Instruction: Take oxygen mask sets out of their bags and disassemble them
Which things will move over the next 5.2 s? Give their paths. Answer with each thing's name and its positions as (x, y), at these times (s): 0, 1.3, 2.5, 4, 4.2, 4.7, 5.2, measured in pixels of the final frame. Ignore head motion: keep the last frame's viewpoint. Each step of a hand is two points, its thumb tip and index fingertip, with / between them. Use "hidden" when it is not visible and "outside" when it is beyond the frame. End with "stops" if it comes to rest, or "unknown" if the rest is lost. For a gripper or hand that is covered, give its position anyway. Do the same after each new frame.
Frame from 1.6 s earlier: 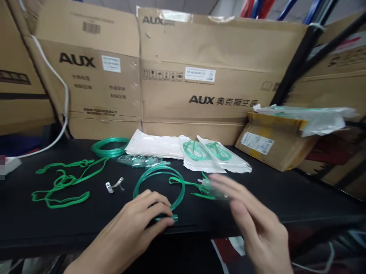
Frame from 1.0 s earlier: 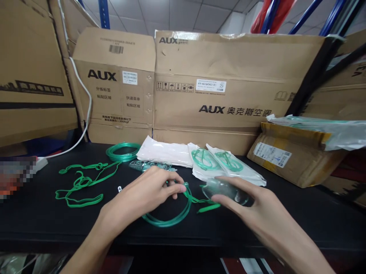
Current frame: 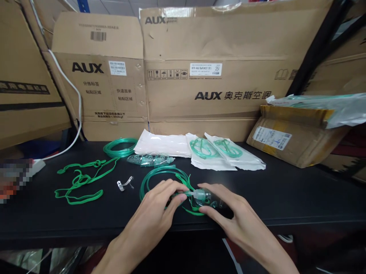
clear oxygen mask with green strap: (208, 199) (201, 201) stops
left hand: (184, 194)/(191, 195) (177, 195)/(184, 203) (177, 194)/(184, 199) (175, 195)/(183, 201) (177, 195)/(183, 201) (175, 197)/(181, 202) (180, 198)/(185, 198)
right hand: (201, 203)/(196, 185) (191, 206)/(188, 194) (192, 203)/(189, 192) (192, 206)/(189, 194) (192, 207)/(190, 193) (191, 207)/(189, 192) (193, 203)/(191, 192)

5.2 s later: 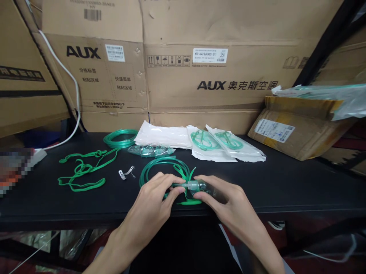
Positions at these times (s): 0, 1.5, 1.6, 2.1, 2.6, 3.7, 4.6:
left hand: (181, 186)/(186, 186) (182, 188)/(187, 187) (181, 188)/(186, 189) (182, 190)/(185, 194) (182, 189)/(187, 193) (178, 185)/(184, 191) (184, 188)/(188, 195)
right hand: (194, 191)/(192, 181) (193, 195)/(192, 182) (193, 196)/(192, 182) (194, 199)/(190, 184) (193, 199)/(191, 185) (193, 195)/(192, 184) (197, 197)/(194, 181)

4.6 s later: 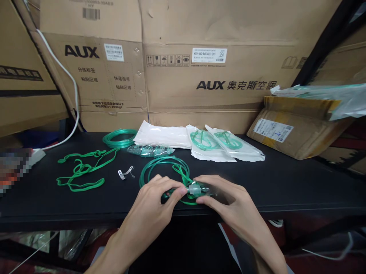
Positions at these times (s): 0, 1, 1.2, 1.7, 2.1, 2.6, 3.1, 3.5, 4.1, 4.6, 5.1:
clear oxygen mask with green strap: (202, 190) (202, 193) (201, 194) (204, 191) (204, 191) (203, 192) (203, 193) (214, 199) (223, 163) (201, 163) (183, 146)
coiled green oxygen tubing: (164, 177) (165, 178) (164, 178) (165, 177) (164, 177) (165, 177) (165, 176) (166, 178) (175, 184) (174, 191) (172, 190)
left hand: (184, 188)/(187, 195) (184, 192)/(184, 198) (182, 191)/(184, 197) (184, 188)/(189, 186) (183, 188)/(187, 191) (179, 187)/(186, 194) (180, 188)/(187, 193) (175, 203)/(176, 189) (184, 201)/(185, 196) (217, 181)/(211, 148) (197, 149)/(196, 140)
right hand: (196, 196)/(193, 181) (196, 199)/(192, 183) (195, 200)/(191, 184) (195, 194)/(193, 183) (195, 193)/(193, 187) (194, 194)/(193, 191) (193, 197)/(191, 186) (209, 202)/(202, 187) (230, 178)/(213, 159) (210, 171)/(213, 144) (200, 171)/(201, 177)

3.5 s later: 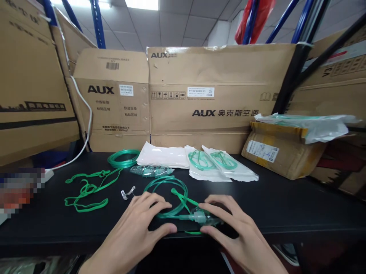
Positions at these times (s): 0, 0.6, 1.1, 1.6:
clear oxygen mask with green strap: (208, 218) (212, 183) (195, 183) (180, 168)
coiled green oxygen tubing: (165, 198) (173, 204) (172, 210) (170, 208)
left hand: (174, 223)/(174, 209) (182, 221)/(182, 216) (207, 199)/(203, 170) (191, 171)/(190, 162)
right hand: (204, 222)/(198, 207) (220, 197)/(203, 180) (203, 191)/(204, 166) (195, 191)/(197, 196)

